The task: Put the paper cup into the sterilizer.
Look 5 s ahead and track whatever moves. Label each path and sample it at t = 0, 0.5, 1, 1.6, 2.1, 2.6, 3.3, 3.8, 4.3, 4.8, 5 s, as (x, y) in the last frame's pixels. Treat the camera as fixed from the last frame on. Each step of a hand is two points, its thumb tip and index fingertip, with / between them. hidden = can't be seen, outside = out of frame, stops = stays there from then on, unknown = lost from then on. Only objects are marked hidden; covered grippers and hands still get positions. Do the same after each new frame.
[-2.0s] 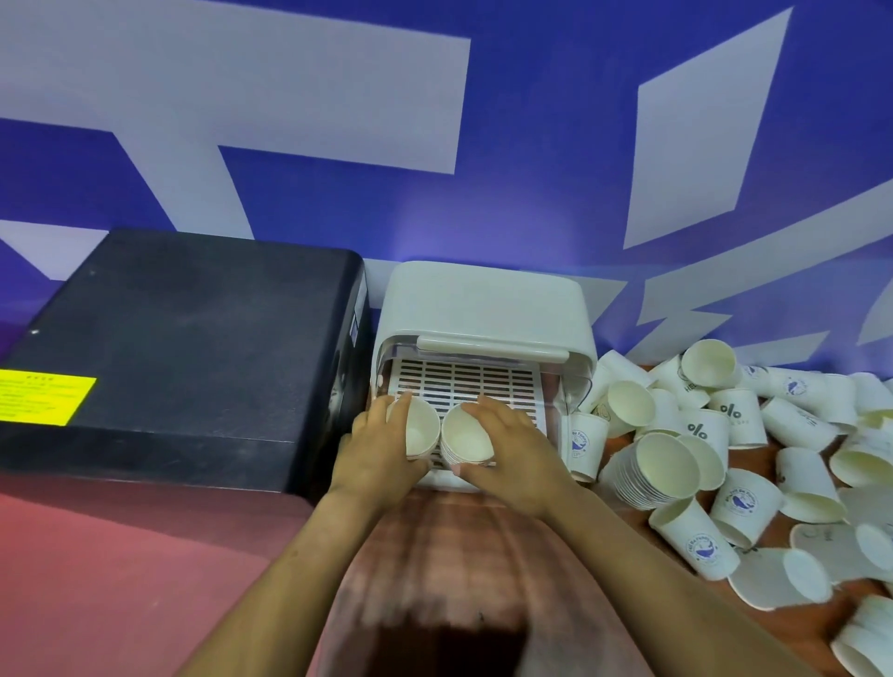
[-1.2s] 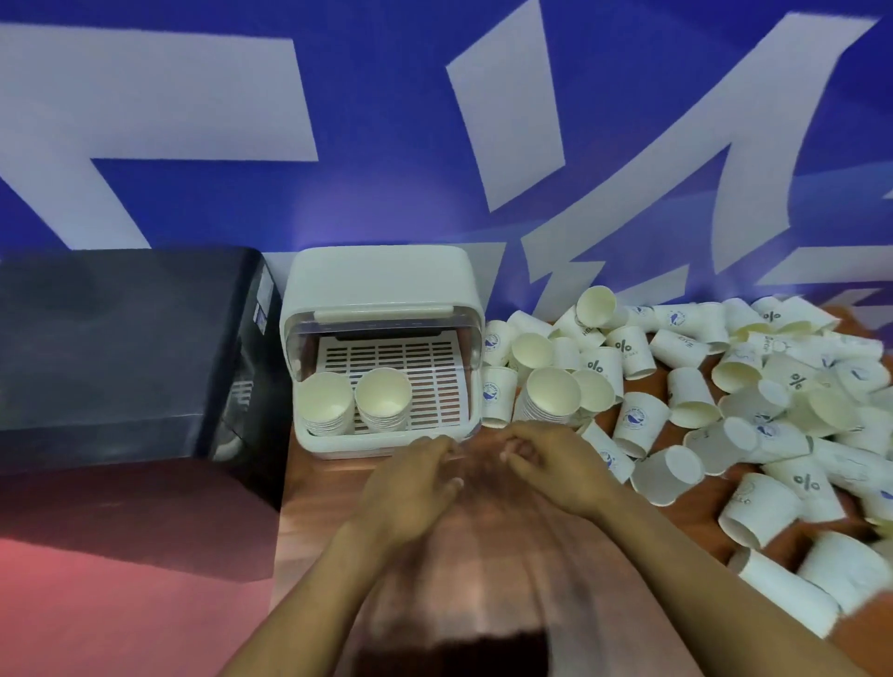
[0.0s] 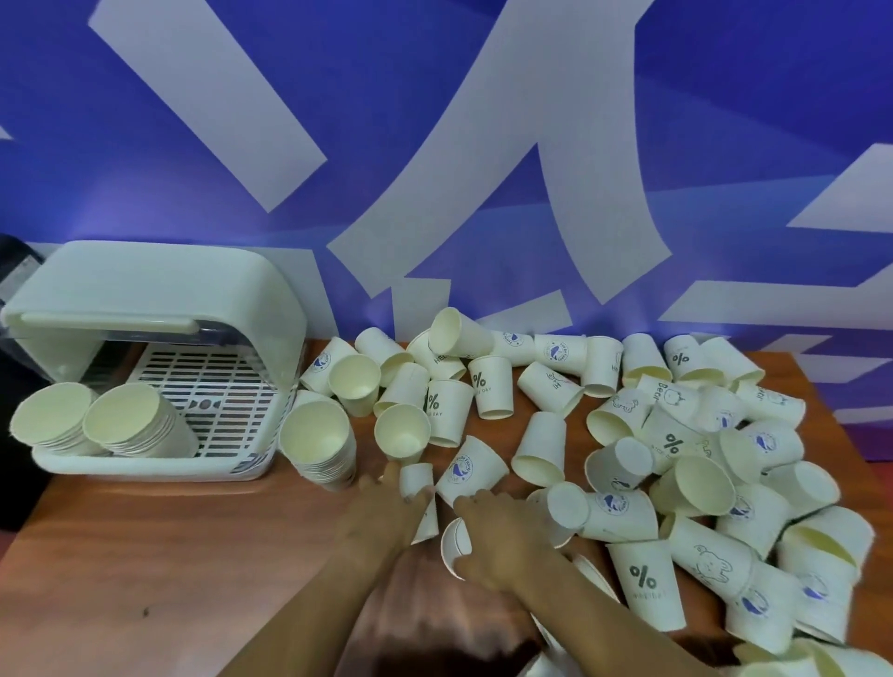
paper cup with blue logo: (419, 500) (404, 527) (343, 524) (104, 511) outside outside (66, 409) (49, 405) stops
paper cup with percent sign: (460, 547) (479, 547) (434, 504) (185, 500) (19, 479) (44, 386) (114, 414) stops
left hand: (428, 485)/(398, 469) (416, 513)/(395, 470) (349, 547)/(333, 445) (96, 541)/(98, 446) outside outside (61, 440)/(65, 365) (54, 436)/(68, 367) (200, 502)/(226, 464) (432, 501)/(439, 442) (439, 473)/(448, 407)
right hand: (458, 548)/(463, 506) (470, 552)/(480, 502) (432, 538)/(443, 440) (138, 503)/(220, 450) outside/(70, 419) (15, 430)/(72, 346) (85, 454)/(144, 380) (109, 454)/(118, 417) (315, 459)/(302, 445) (504, 485)/(488, 447) (502, 478)/(480, 436)

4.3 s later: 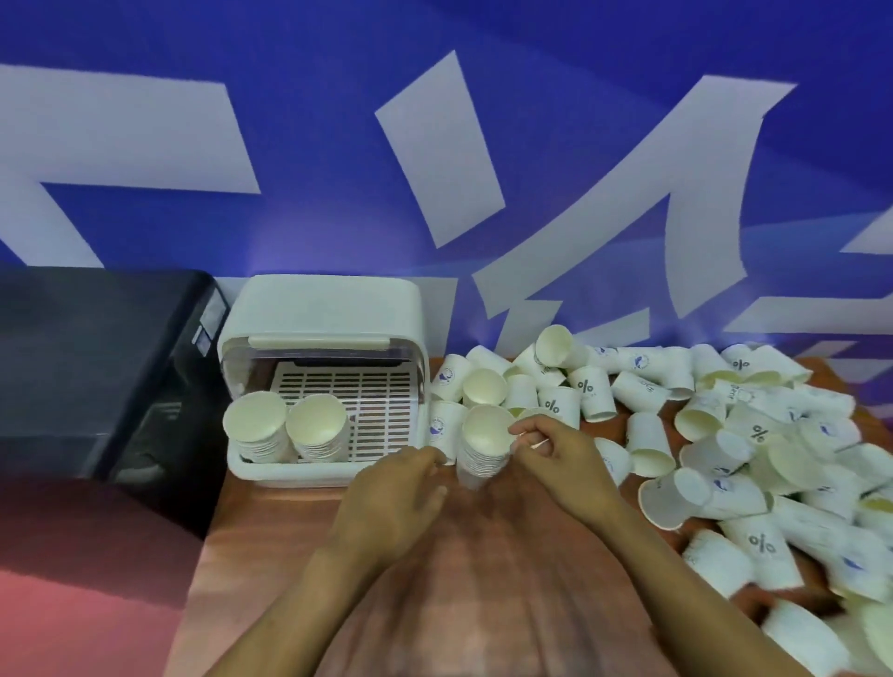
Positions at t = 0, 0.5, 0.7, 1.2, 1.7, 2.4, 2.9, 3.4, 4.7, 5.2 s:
white paper cup: (540, 430) (540, 430) (546, 432) (562, 435) (579, 439) (549, 460) (304, 446) (227, 400) (266, 415) (253, 417)
paper cup with blue logo: (611, 461) (611, 461) (611, 461) (599, 473) (624, 459) (613, 443) (411, 446) (322, 395) (313, 422) (314, 418)
left hand: (448, 483)/(453, 453) (604, 481)/(596, 434) (593, 461)/(588, 406) (546, 446)/(551, 402) (583, 448)/(571, 401) (575, 459)/(536, 397) (328, 459)/(317, 391) (245, 415)/(226, 357) (278, 427)/(260, 384) (323, 461)/(330, 430)
right hand: (519, 447)/(508, 436) (644, 470)/(621, 440) (637, 465)/(608, 431) (619, 461)/(584, 433) (640, 468)/(616, 427) (598, 442)/(596, 388) (382, 447)/(399, 387) (304, 419)/(318, 352) (302, 444)/(315, 390) (375, 482)/(371, 467)

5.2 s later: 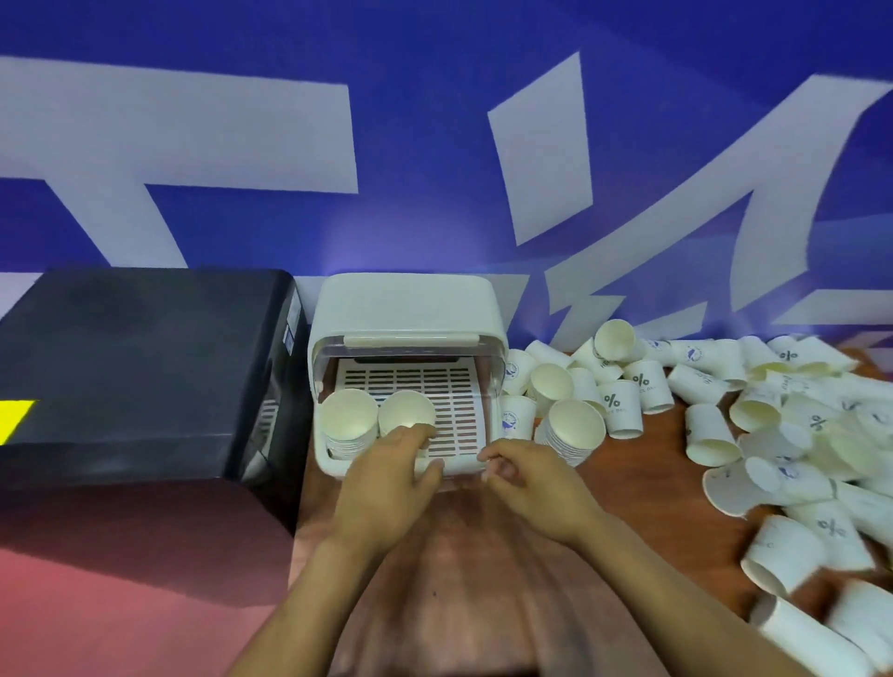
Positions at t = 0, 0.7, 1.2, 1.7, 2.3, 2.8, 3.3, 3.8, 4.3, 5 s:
white paper cup: (809, 638) (809, 638) (848, 660) (809, 650) (706, 529) (509, 489) (407, 469) (348, 398) (336, 394) (355, 410)
paper cup with HELLO print: (784, 554) (784, 554) (783, 556) (784, 553) (738, 499) (582, 473) (490, 447) (442, 409) (413, 393) (403, 414)
left hand: (438, 455)/(437, 424) (699, 553)/(679, 519) (802, 638)/(823, 595) outside/(796, 614) (728, 574)/(693, 494) (535, 521)/(494, 456) (436, 487)/(395, 413) (367, 415)/(335, 342) (361, 410)/(326, 348) (375, 425)/(343, 376)
right hand: (484, 474)/(475, 460) (773, 522)/(752, 512) (824, 560)/(773, 516) (815, 565)/(770, 513) (764, 532)/(734, 464) (576, 505)/(580, 431) (482, 476)/(481, 390) (433, 433)/(427, 355) (398, 416)/(394, 356) (396, 454)/(392, 387)

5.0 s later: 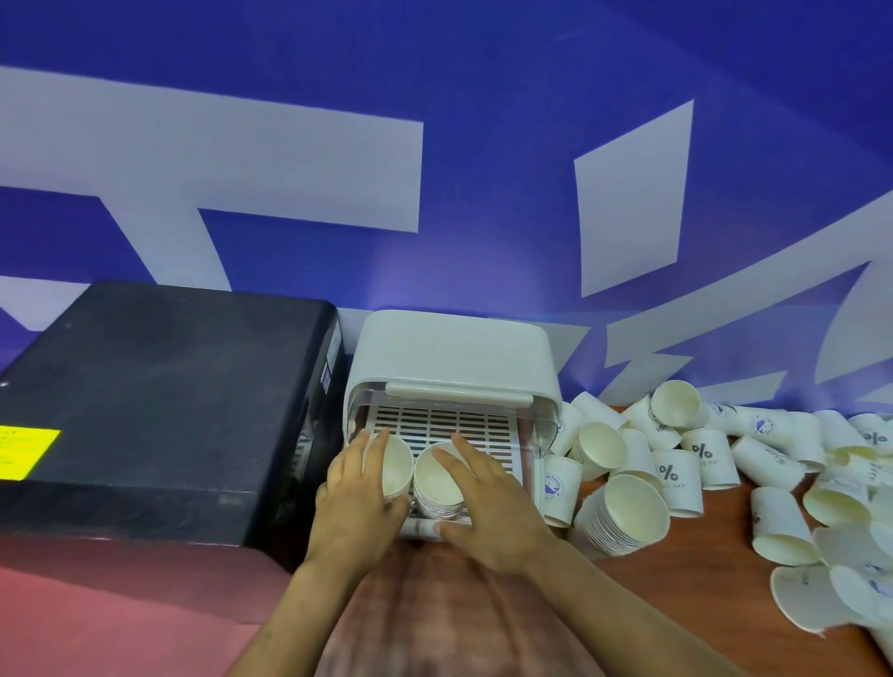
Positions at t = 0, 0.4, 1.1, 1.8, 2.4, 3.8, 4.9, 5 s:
white paper cup: (635, 455) (635, 455) (635, 455) (635, 455) (642, 454) (757, 492) (381, 440) (388, 444)
paper cup with percent sign: (678, 482) (678, 482) (678, 482) (678, 482) (675, 474) (828, 511) (485, 464) (474, 460)
left hand: (411, 486)/(382, 425) (432, 499)/(413, 434) (617, 575)/(617, 538) (767, 534)/(719, 469) (677, 475)/(626, 444) (808, 511)/(771, 441) (396, 448)/(379, 386) (404, 453)/(387, 393)
right hand: (431, 522)/(433, 444) (465, 538)/(457, 471) (651, 565)/(632, 538) (758, 504)/(741, 477) (682, 468)/(681, 441) (825, 500)/(851, 476) (465, 500)/(494, 410) (454, 497)/(484, 413)

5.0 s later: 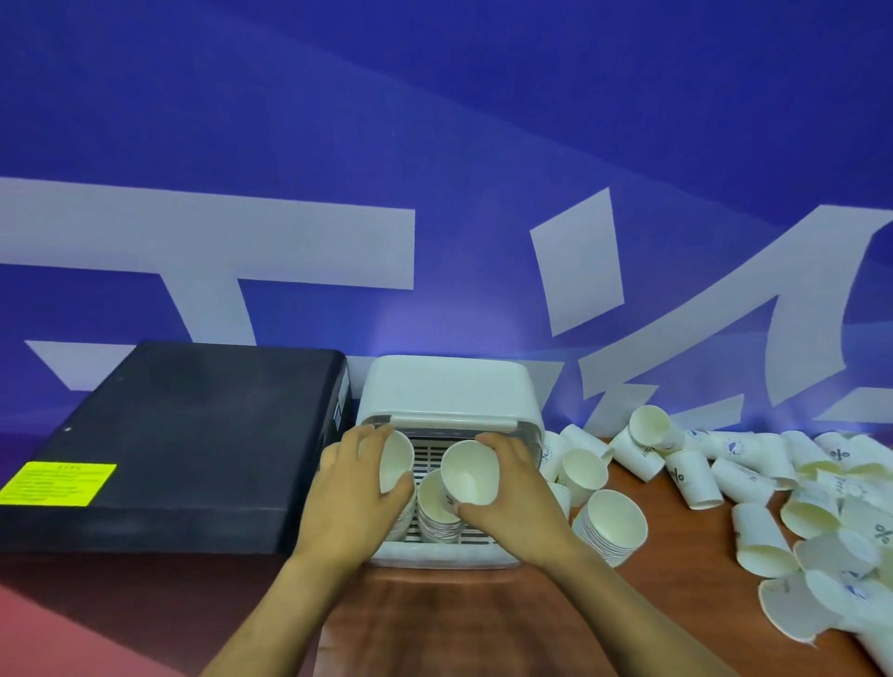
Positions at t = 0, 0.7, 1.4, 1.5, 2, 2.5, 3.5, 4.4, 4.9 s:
white paper cup: (395, 463) (398, 489) (384, 491) stops
paper cup with percent sign: (469, 475) (444, 496) stops
white paper cup: (583, 473) (583, 473) (583, 473) (583, 473) (583, 473) (583, 473) (592, 467) (680, 444) (556, 478)
white paper cup: (585, 442) (585, 442) (585, 442) (585, 442) (585, 442) (585, 442) (587, 445) (695, 428) (631, 444)
left hand: (409, 468)/(393, 419) (412, 497)/(397, 452) (465, 490)/(454, 447) (498, 492)/(489, 451) (675, 499)/(653, 464) (654, 458)/(625, 427) (607, 478)/(576, 444) (706, 456)/(672, 398) (573, 499)/(556, 433)
right hand: (453, 506)/(475, 433) (428, 517)/(452, 458) (502, 499)/(501, 481) (533, 493)/(529, 480) (682, 499)/(670, 486) (685, 470)/(674, 456) (598, 450)/(599, 432) (702, 440)/(702, 392) (635, 452)/(645, 393)

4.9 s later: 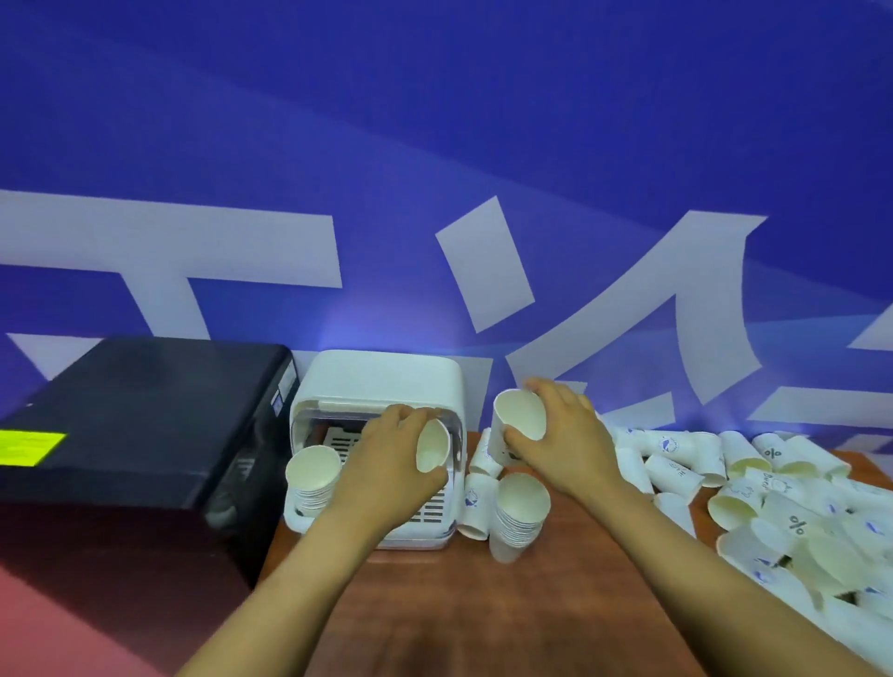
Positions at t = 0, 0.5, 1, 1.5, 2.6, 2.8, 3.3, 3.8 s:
white paper cup: (433, 445) (297, 448) (306, 450) (323, 466) (310, 468) stops
white paper cup: (515, 422) (373, 445) (355, 451) (361, 470) stops
left hand: (445, 464)/(439, 408) (300, 461)/(303, 407) (312, 460)/(311, 412) (326, 474)/(326, 435) (317, 517)/(318, 467) (318, 536)/(331, 506) (403, 566)/(410, 543) (611, 580)/(602, 562)
right hand: (508, 425)/(524, 375) (352, 452)/(377, 395) (338, 456)/(360, 411) (342, 474)/(365, 437) (372, 517)/(381, 482) (381, 531)/(387, 505) (451, 547)/(451, 534) (650, 548)/(641, 538)

